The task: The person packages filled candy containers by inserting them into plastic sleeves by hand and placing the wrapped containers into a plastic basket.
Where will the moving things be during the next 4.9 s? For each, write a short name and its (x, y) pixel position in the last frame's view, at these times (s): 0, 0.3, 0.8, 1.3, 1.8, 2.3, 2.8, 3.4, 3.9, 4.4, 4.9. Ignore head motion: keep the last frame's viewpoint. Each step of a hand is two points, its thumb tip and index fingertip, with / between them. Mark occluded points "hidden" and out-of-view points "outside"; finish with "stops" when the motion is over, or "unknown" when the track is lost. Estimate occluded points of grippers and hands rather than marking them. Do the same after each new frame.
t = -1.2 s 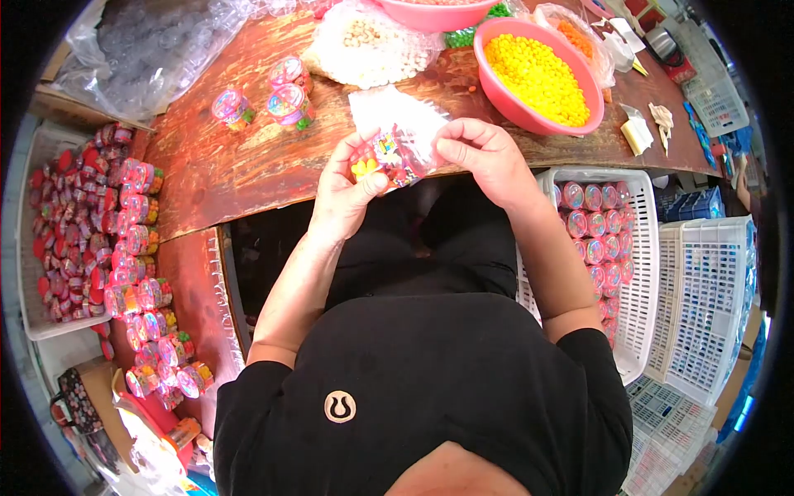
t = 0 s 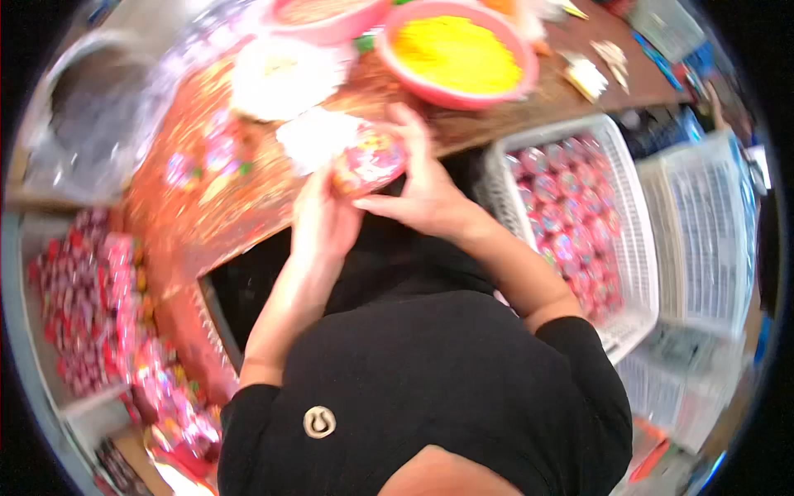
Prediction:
pink-lidded candy container: (370, 161) (567, 165) (619, 247) hidden hidden hidden hidden hidden hidden hidden (622, 243)
pink-lidded candy container: (223, 154) (223, 154) (223, 154) (223, 154) (223, 154) (225, 155) (309, 202) (324, 184) (347, 154) (485, 156) (609, 266)
clear plastic sleeve: (375, 159) (572, 167) (619, 247) hidden hidden hidden hidden hidden hidden hidden hidden
clear plastic sleeve: hidden hidden hidden hidden (333, 181) (359, 142) (354, 146) (334, 164) (344, 152) (482, 153) (608, 266)
left hand: (324, 157)/(342, 142) (326, 163)/(326, 137) (309, 161)/(297, 140) (309, 158)/(301, 131) (315, 174)/(319, 165) (249, 152)/(197, 174) (279, 199)/(304, 167) (282, 178)/(319, 156) (300, 157)/(322, 140) (365, 155)/(368, 135) (303, 164)/(295, 142)
right hand: (355, 207)/(394, 106) (551, 182)/(601, 160) (616, 237)/(631, 260) (542, 160)/(533, 141) (343, 162)/(342, 160) (368, 145)/(364, 143) (372, 139)/(362, 143) (354, 180)/(350, 149) (337, 198)/(368, 116) (470, 188)/(527, 125) (595, 260)/(624, 271)

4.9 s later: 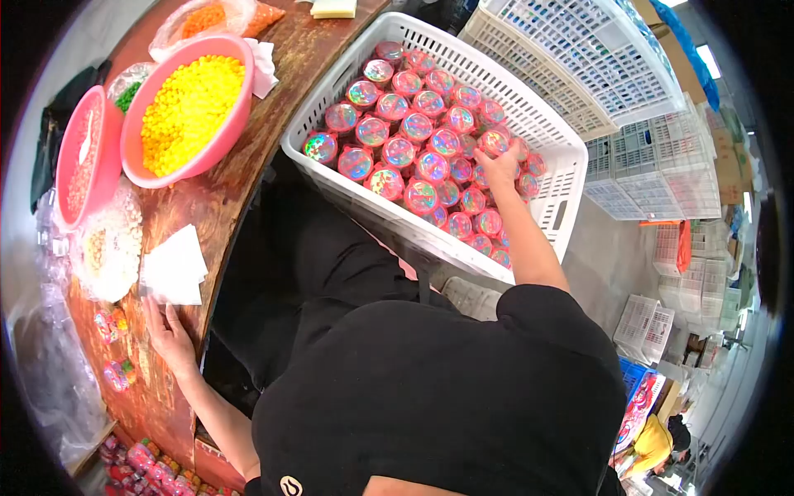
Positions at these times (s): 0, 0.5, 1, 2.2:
left hand: (168, 307)/(151, 295) (158, 314)/(140, 301) (159, 315)/(125, 324) (112, 312)/(106, 340)
right hand: (476, 150)/(514, 135) (446, 111)/(459, 90) (148, 287)/(144, 281) (142, 277)/(144, 276)

